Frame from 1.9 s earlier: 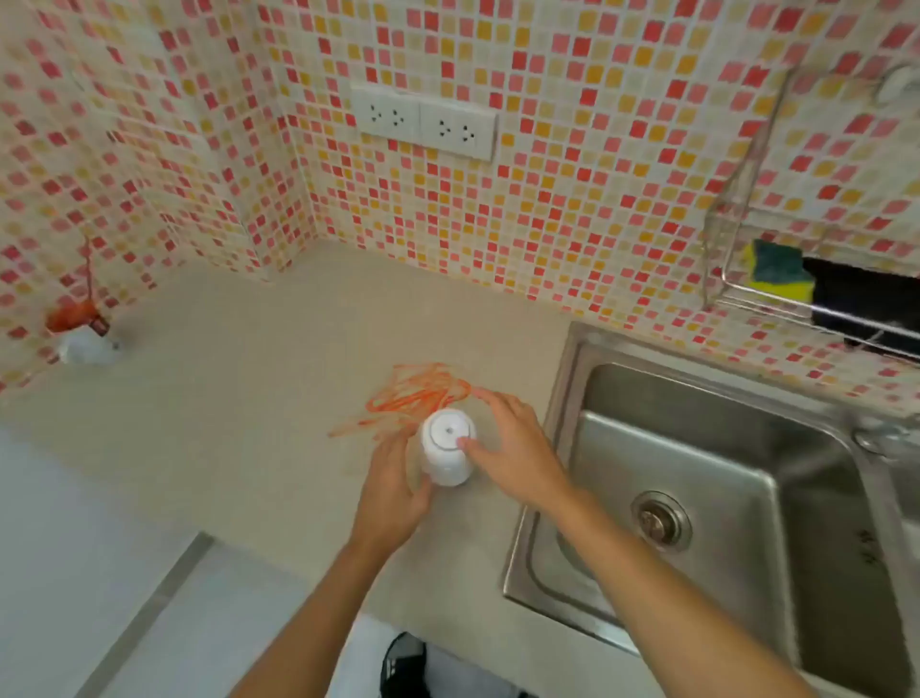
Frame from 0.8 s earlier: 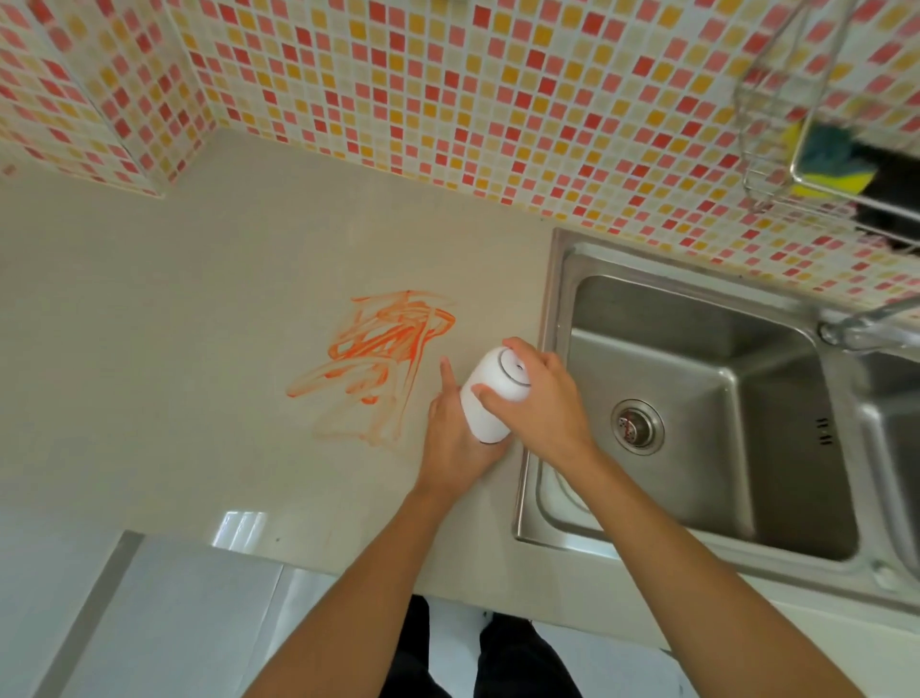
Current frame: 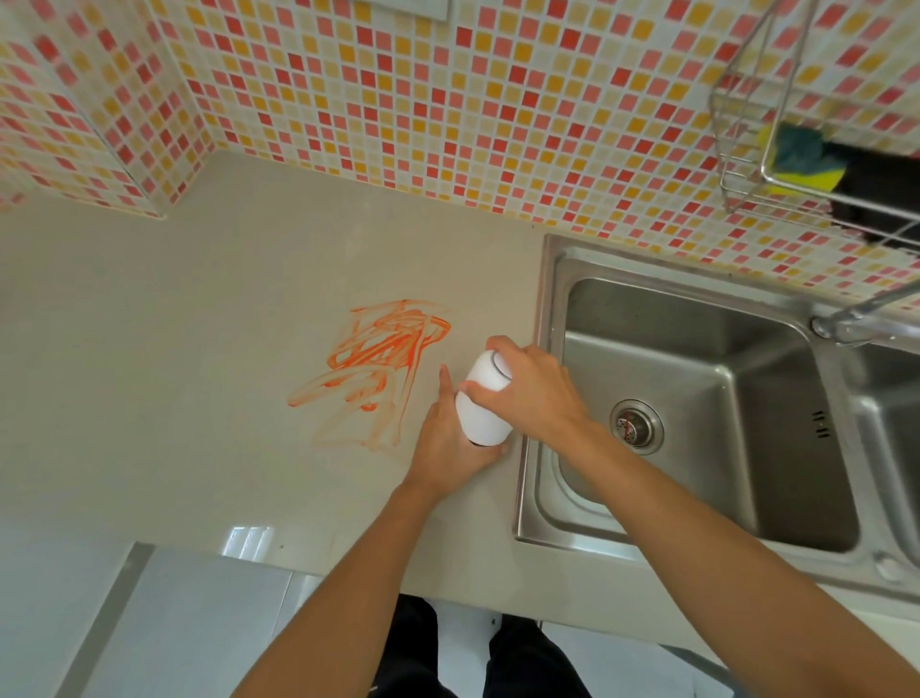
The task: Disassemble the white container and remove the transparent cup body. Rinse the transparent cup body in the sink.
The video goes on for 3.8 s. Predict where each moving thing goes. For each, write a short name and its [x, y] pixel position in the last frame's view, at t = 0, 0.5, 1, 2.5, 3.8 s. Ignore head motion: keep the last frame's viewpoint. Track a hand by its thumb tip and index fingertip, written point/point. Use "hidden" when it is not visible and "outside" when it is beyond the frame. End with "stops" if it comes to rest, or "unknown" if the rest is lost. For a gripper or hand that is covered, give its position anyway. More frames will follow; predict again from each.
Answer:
white cylindrical container shell: [486, 399] [491, 371] [490, 340] [483, 364] [477, 366]
transparent cup body: hidden [468, 417] [438, 375] [392, 363] [642, 466]
left hand: [514, 439]/[443, 360] [503, 420]/[469, 348] [466, 405]/[436, 340] [435, 392]/[376, 346] [649, 502]/[630, 441]
right hand: [463, 385]/[485, 345] [483, 375]/[485, 322] [488, 345]/[492, 273] [480, 413]/[510, 334] [708, 502]/[729, 474]

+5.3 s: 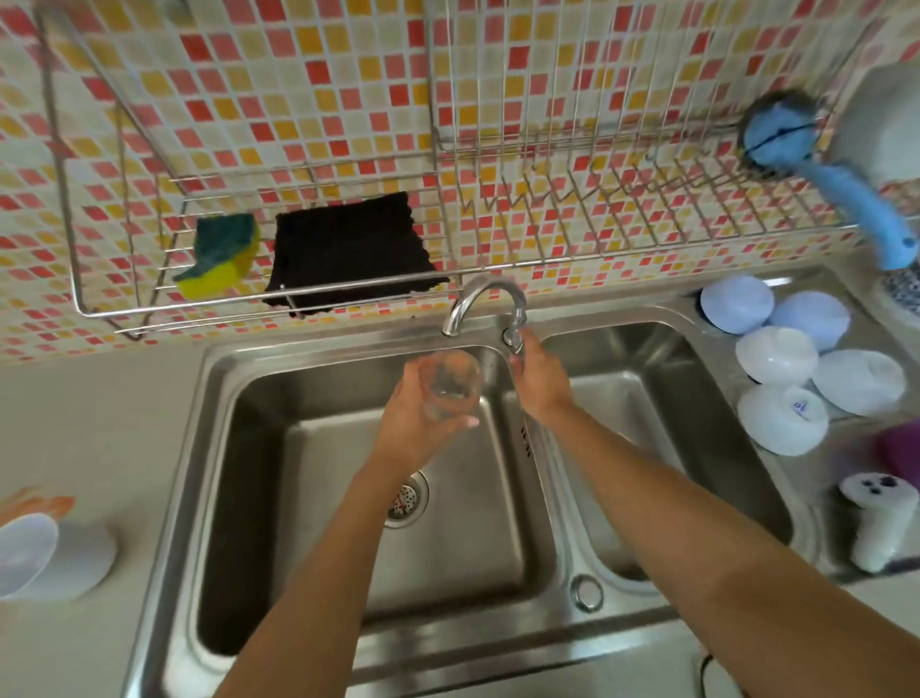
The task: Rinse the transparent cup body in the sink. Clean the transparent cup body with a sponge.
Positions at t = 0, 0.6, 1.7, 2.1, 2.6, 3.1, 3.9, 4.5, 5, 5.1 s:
transparent cup body: [450, 384] [453, 379] [445, 389] [440, 383] [407, 456] [392, 534] [353, 521] [302, 502] [217, 447] [214, 446]
left hand: [470, 428]/[443, 371] [477, 411]/[442, 356] [472, 420]/[436, 368] [470, 414]/[430, 358] [434, 490]/[395, 432] [401, 577]/[383, 512] [328, 566]/[364, 499] [343, 517]/[288, 468] [255, 471]/[183, 408] [251, 469]/[178, 406]
right hand: [515, 357]/[519, 326] [501, 364]/[494, 344] [525, 341]/[521, 341] [530, 342]/[524, 342] [512, 436]/[515, 415] [466, 544]/[483, 493] [466, 543]/[484, 493] [432, 505]/[454, 452] [174, 255]/[197, 217] [171, 241]/[211, 214]

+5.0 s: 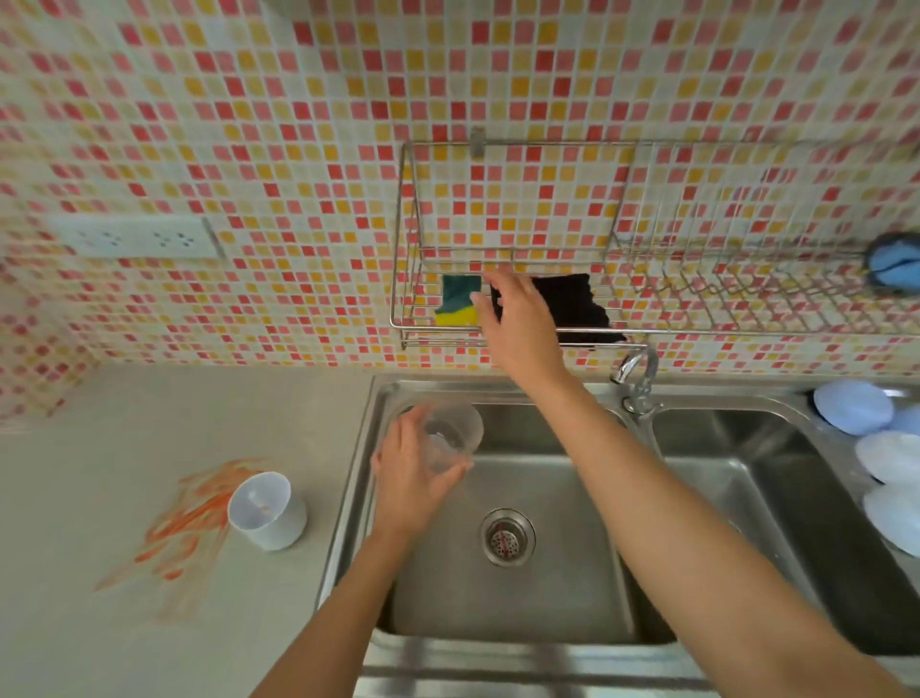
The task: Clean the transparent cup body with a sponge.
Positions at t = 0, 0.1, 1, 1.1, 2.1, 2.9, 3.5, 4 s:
transparent cup body: [448, 435] [446, 433] [440, 443] [445, 449] [491, 467] [481, 449] [479, 453] [484, 441]
green and yellow sponge: [459, 299] [459, 299] [515, 289] [536, 329] [509, 477] [499, 458] [500, 450] [505, 438]
left hand: [473, 458]/[431, 401] [469, 456]/[427, 399] [454, 472]/[427, 415] [460, 480]/[432, 422] [491, 497]/[496, 436] [491, 484]/[472, 413] [484, 487]/[476, 428] [491, 483]/[483, 419]
right hand: [476, 294]/[483, 272] [461, 286]/[476, 273] [505, 277]/[514, 257] [526, 324]/[530, 302] [530, 506]/[506, 483] [517, 468]/[505, 461] [528, 461]/[502, 453] [539, 463]/[509, 447]

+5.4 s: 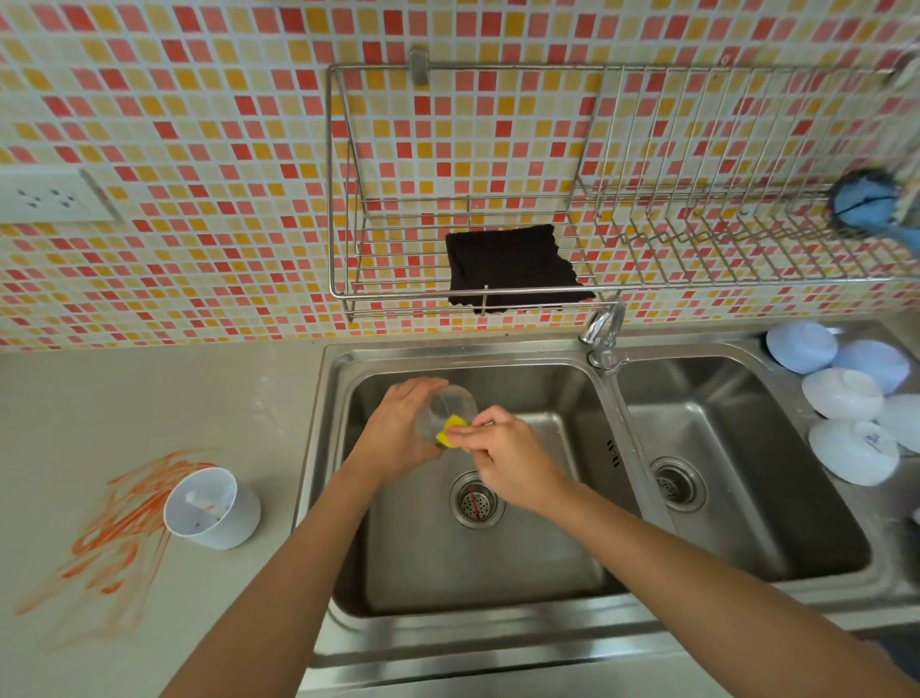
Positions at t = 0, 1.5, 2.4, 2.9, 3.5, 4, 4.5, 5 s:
green and yellow sponge: [453, 430] [455, 431] [464, 437] [458, 423] [461, 396] [462, 411] [456, 407] [460, 429]
left hand: [444, 447]/[442, 383] [449, 456]/[443, 390] [450, 461]/[454, 393] [465, 453]/[437, 381] [456, 448]/[453, 379] [456, 451]/[458, 383] [459, 436]/[432, 371] [453, 454]/[456, 388]
right hand: [478, 451]/[444, 436] [487, 446]/[460, 439] [494, 458]/[470, 451] [474, 434]/[463, 430] [487, 410]/[468, 404] [495, 437]/[470, 428] [469, 420]/[462, 420] [491, 448]/[460, 447]

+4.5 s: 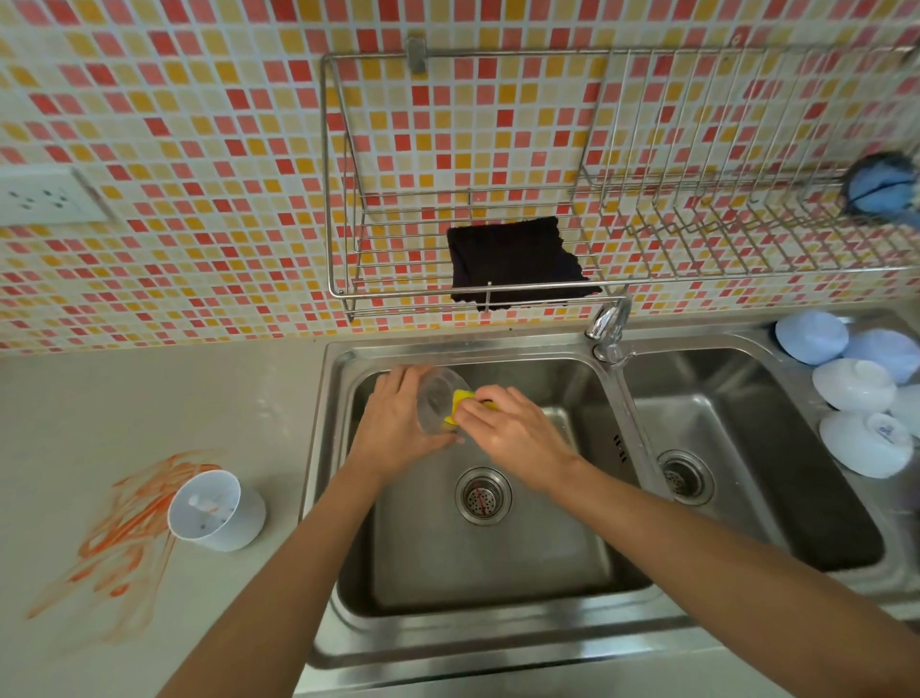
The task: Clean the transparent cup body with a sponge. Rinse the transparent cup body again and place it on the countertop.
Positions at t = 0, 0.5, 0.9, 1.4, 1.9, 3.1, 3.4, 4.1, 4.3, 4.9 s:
transparent cup body: [441, 400] [454, 417] [447, 405] [445, 401] [451, 406] [415, 410] [406, 398] [388, 407] [393, 411] [481, 427]
green and yellow sponge: [460, 406] [465, 428] [471, 410] [465, 409] [458, 394] [459, 434] [457, 365] [398, 252] [411, 262] [412, 265]
left hand: [464, 435]/[435, 369] [458, 453]/[460, 386] [455, 442]/[454, 371] [474, 443]/[441, 372] [463, 442]/[458, 371] [423, 446]/[411, 377] [421, 435]/[396, 361] [406, 446]/[384, 369] [412, 448]/[385, 374] [505, 466]/[467, 395]
right hand: [474, 419]/[467, 419] [497, 447]/[465, 446] [504, 428]/[476, 421] [482, 417]/[473, 420] [480, 406]/[466, 402] [477, 445]/[458, 433] [456, 349]/[460, 341] [418, 235]/[421, 254] [441, 248]/[448, 242] [595, 387]/[588, 384]

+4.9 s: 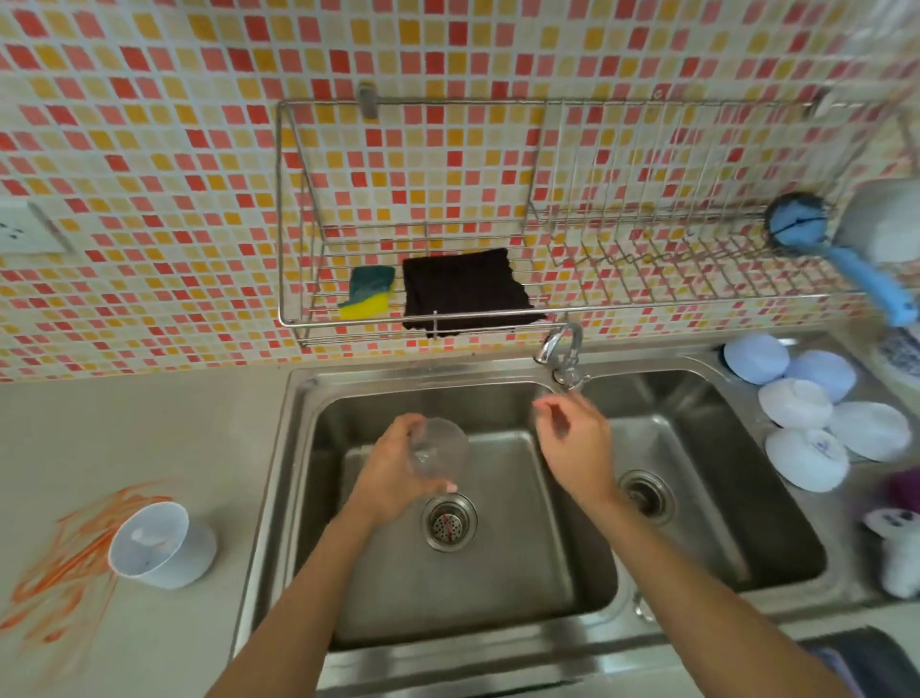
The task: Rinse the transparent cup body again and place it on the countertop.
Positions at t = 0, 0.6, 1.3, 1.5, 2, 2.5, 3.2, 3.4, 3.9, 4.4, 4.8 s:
transparent cup body: [437, 450] [502, 414] [528, 393] [533, 401] [536, 390] [535, 424] [533, 403] [534, 401] [540, 382] [534, 424] [479, 498]
left hand: [459, 488]/[424, 419] [523, 445]/[490, 392] [550, 424]/[517, 375] [556, 430]/[527, 382] [559, 415]/[529, 367] [558, 455]/[530, 400] [556, 431]/[524, 380] [558, 427]/[521, 376] [564, 404]/[530, 361] [558, 451]/[519, 399] [504, 524]/[467, 469]
right hand: [544, 409]/[538, 406] [584, 386]/[592, 366] [572, 380]/[563, 379] [571, 382]/[562, 382] [574, 382]/[564, 379] [571, 380]/[564, 377] [585, 376]/[574, 374] [586, 377]/[574, 379] [593, 380]/[584, 378] [594, 456]/[593, 433] [540, 574]/[540, 542]

